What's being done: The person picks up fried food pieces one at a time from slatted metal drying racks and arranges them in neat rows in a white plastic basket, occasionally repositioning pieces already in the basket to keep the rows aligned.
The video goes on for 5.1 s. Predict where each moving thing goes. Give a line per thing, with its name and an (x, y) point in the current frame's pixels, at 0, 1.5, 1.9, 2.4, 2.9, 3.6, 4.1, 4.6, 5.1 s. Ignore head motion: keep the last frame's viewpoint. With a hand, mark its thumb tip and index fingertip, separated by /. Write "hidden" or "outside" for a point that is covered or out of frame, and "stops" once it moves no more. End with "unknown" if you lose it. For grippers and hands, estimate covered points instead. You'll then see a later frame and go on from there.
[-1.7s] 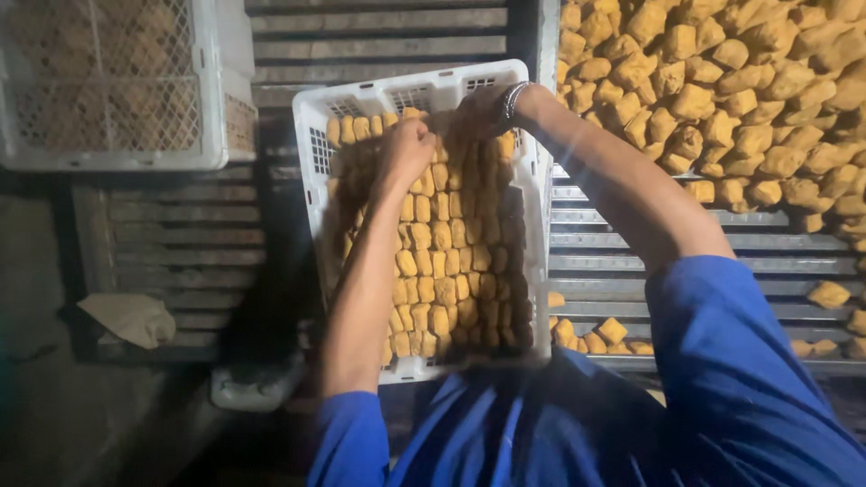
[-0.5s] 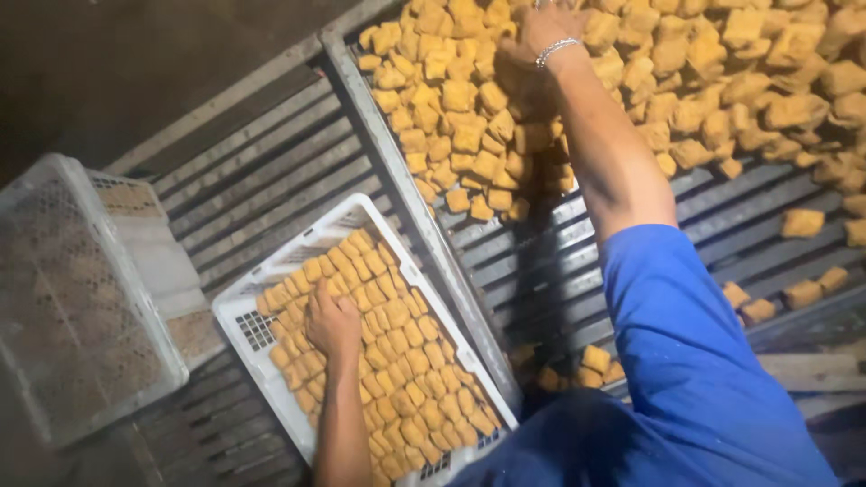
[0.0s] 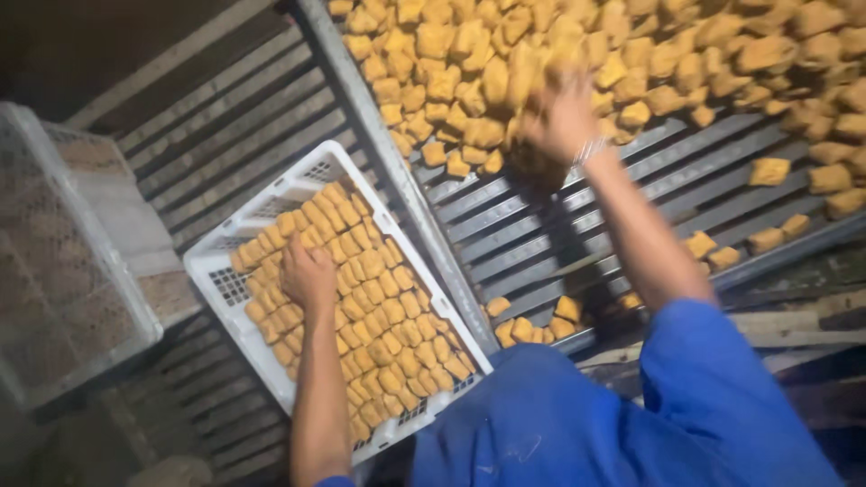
bunch of fried tofu cubes: hidden (644, 194) (598, 177) (567, 230) (555, 218) (550, 235) (361, 171) hidden hidden
left hand: (311, 247)/(295, 230) (304, 239)/(289, 221) (303, 241)/(289, 221) (305, 240)/(290, 221) (306, 240)/(292, 221) (313, 232)/(296, 213) (239, 245)/(240, 239) (238, 225)/(254, 234) (264, 241)/(268, 245)
right hand: (521, 127)/(525, 97) (636, 193)/(654, 180) (588, 192)/(601, 173) (548, 253)/(566, 230) (537, 239)/(556, 213) (540, 249)/(539, 222) (385, 225)/(365, 186) (294, 265)/(281, 254) (293, 259)/(271, 241)

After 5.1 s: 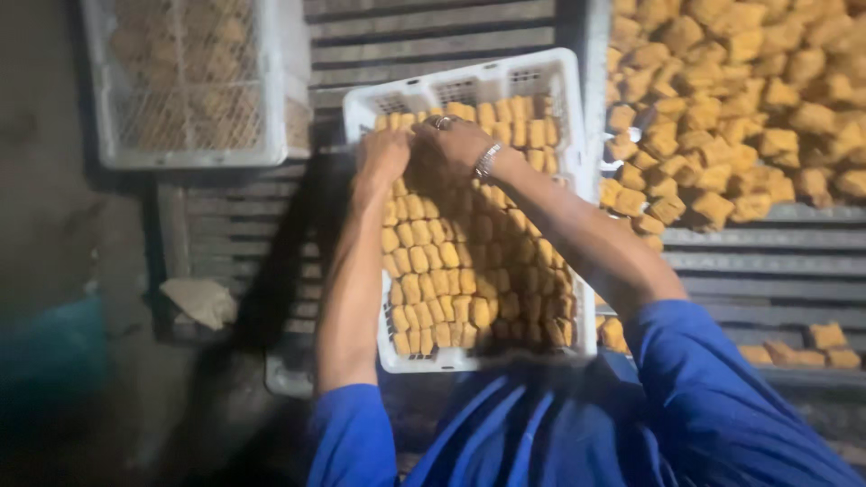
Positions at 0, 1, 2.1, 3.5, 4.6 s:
fried tofu cube: hidden (736, 204) (709, 130) (709, 218) hidden
left hand: (407, 124)/(400, 131) (444, 172)/(413, 140) (443, 174)/(413, 140) (440, 177)/(409, 146) (461, 173)/(431, 144)
right hand: (433, 156)/(420, 127) (708, 215)/(736, 209) (680, 161)/(728, 116) (664, 235)/(722, 209) (652, 161)/(718, 109)

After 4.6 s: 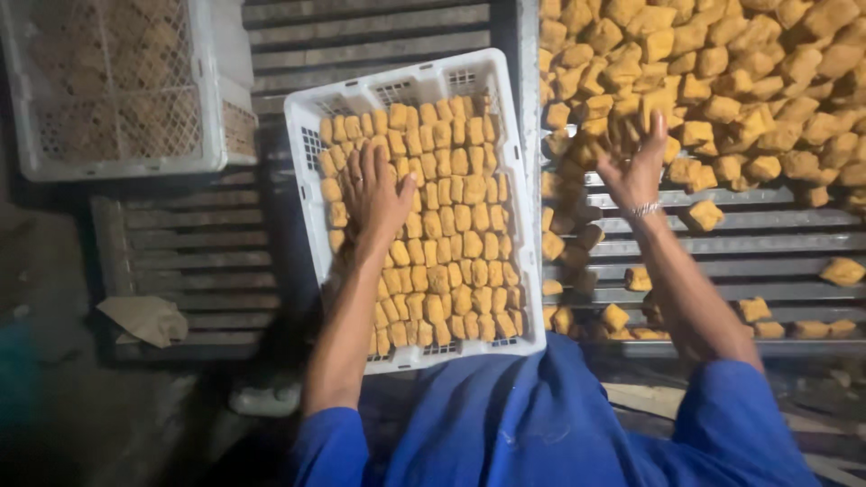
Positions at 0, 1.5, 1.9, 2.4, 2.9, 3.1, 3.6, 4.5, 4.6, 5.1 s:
bunch of fried tofu cubes: hidden (633, 283) (604, 286) (588, 238) (571, 258) (567, 256) (601, 233) (585, 203) (581, 200) (529, 92)
left hand: (410, 175)/(379, 147) (403, 123)/(388, 96) (404, 122)/(387, 95) (406, 122)/(387, 95) (405, 124)/(390, 95) (407, 122)/(390, 94) (408, 122)/(390, 95) (407, 115)/(399, 89) (407, 110)/(400, 82) (300, 95)/(300, 80)
right hand: (588, 157)/(640, 106) (618, 290)/(632, 286) (589, 301)/(599, 291) (571, 258)/(586, 243) (553, 279)/(564, 263) (548, 279)/(560, 262) (564, 262)/(585, 233) (539, 227)/(573, 194) (540, 225)/(581, 188) (498, 151)/(531, 97)

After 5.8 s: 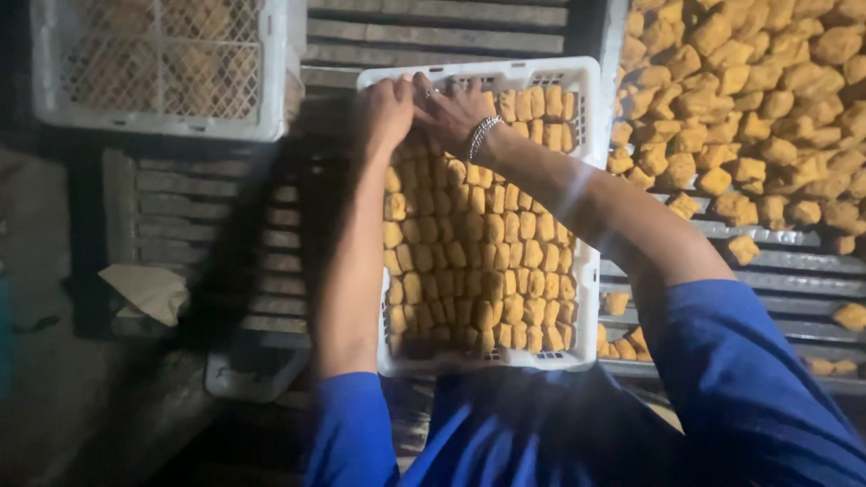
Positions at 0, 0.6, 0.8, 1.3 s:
white plastic basket: (483, 216) (483, 216) (470, 210) (441, 205)
bunch of fried tofu cubes: (521, 115) (437, 120) stops
fried tofu cube: (741, 249) (741, 249) (732, 248) (725, 199)
left hand: (409, 71)/(402, 85) (433, 144)/(407, 120) (383, 144)/(358, 116) (343, 189)/(324, 176)
right hand: (424, 135)/(410, 93) (626, 233)/(630, 218) (704, 250)/(729, 234) (690, 225)/(706, 202)

